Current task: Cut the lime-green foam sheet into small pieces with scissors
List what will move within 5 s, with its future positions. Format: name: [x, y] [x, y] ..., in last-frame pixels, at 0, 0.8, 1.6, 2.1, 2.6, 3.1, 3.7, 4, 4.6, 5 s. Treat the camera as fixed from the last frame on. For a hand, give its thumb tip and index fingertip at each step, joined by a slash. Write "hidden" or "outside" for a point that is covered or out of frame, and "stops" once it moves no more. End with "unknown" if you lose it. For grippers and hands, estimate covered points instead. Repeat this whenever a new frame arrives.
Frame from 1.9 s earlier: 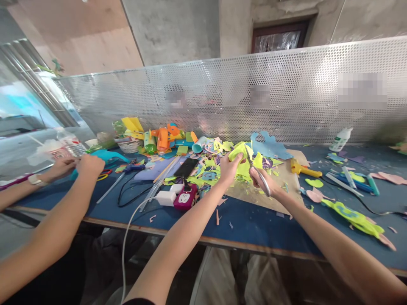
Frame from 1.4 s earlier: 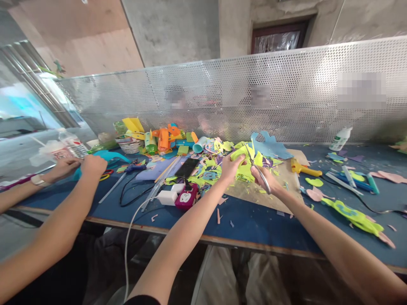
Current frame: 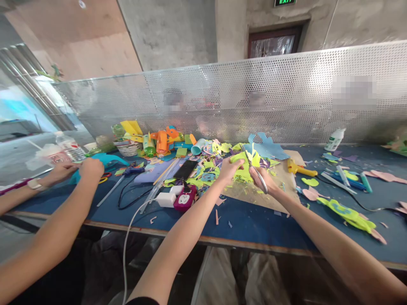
lime-green foam sheet: [240, 160] [241, 161] [234, 155] [231, 152] [233, 156] stops
left hand: [243, 161]/[243, 163] [244, 161]/[242, 162] [237, 157]/[236, 161] [236, 156]/[233, 165] [238, 160]/[233, 171] [239, 161]/[239, 171] stops
right hand: [248, 170]/[255, 179] [251, 165]/[258, 178] [247, 172]/[256, 176] [245, 173]/[259, 179] [244, 177]/[248, 179] [248, 177]/[249, 180] [254, 178]/[252, 182] stops

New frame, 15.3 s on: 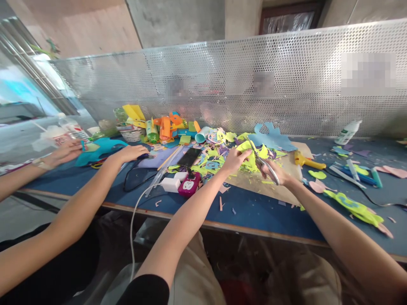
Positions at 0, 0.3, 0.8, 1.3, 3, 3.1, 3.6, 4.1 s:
left hand: [254, 152]/[246, 159] [254, 150]/[250, 156] [250, 146]/[245, 156] [251, 148]/[244, 157] [249, 145]/[241, 155] [250, 147]/[241, 156] [250, 150]/[238, 157] [246, 144]/[245, 149]

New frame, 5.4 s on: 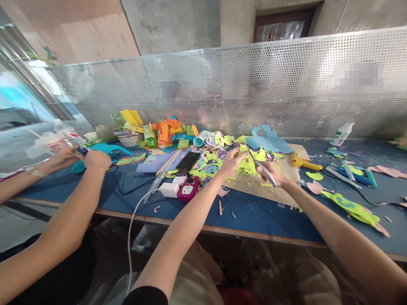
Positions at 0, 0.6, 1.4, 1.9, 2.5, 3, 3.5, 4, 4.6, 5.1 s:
metal scissors: [259, 165] [259, 165] [261, 165] [263, 166] [262, 164] [258, 163] [259, 164] [262, 166] [279, 150] [257, 165]
lime-green foam sheet: [244, 153] [245, 153] [244, 152] [246, 154] [243, 151] [239, 149] [243, 152] [244, 153] [243, 151] [236, 146]
left hand: [249, 152]/[246, 160] [248, 152]/[247, 161] [247, 151]/[246, 159] [250, 156]/[244, 164] [248, 151]/[245, 155] [245, 147]/[246, 156] [249, 152]/[249, 161] [251, 153]/[250, 162] [249, 151]/[248, 160] [241, 145]/[242, 155]
right hand: [255, 169]/[260, 173] [260, 169]/[261, 174] [256, 169]/[263, 174] [259, 170]/[263, 174] [256, 164]/[264, 173] [252, 165]/[258, 173] [258, 167]/[257, 173] [260, 167]/[259, 174] [285, 148]/[269, 160] [252, 165]/[255, 170]

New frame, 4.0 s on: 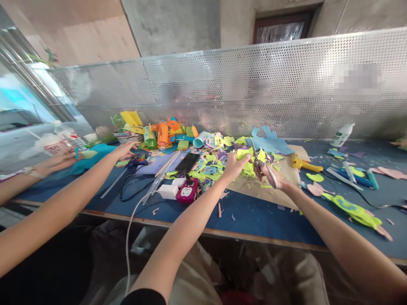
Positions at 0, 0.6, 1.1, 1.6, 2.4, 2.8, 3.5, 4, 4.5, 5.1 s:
metal scissors: [263, 168] [279, 152] [258, 166] stops
lime-green foam sheet: [244, 154] [243, 152] [236, 148] [242, 152] [238, 148] [241, 149] [239, 146] [242, 148] stops
left hand: [252, 155]/[250, 163] [249, 153]/[248, 161] [241, 147]/[242, 156] [248, 153]/[245, 162] stops
right hand: [260, 168]/[260, 175] [286, 149]/[269, 161] [252, 167]/[256, 171] [256, 169]/[259, 175] [253, 169]/[262, 175] [256, 169]/[259, 176] [251, 168]/[262, 175] [254, 171]/[260, 175] stops

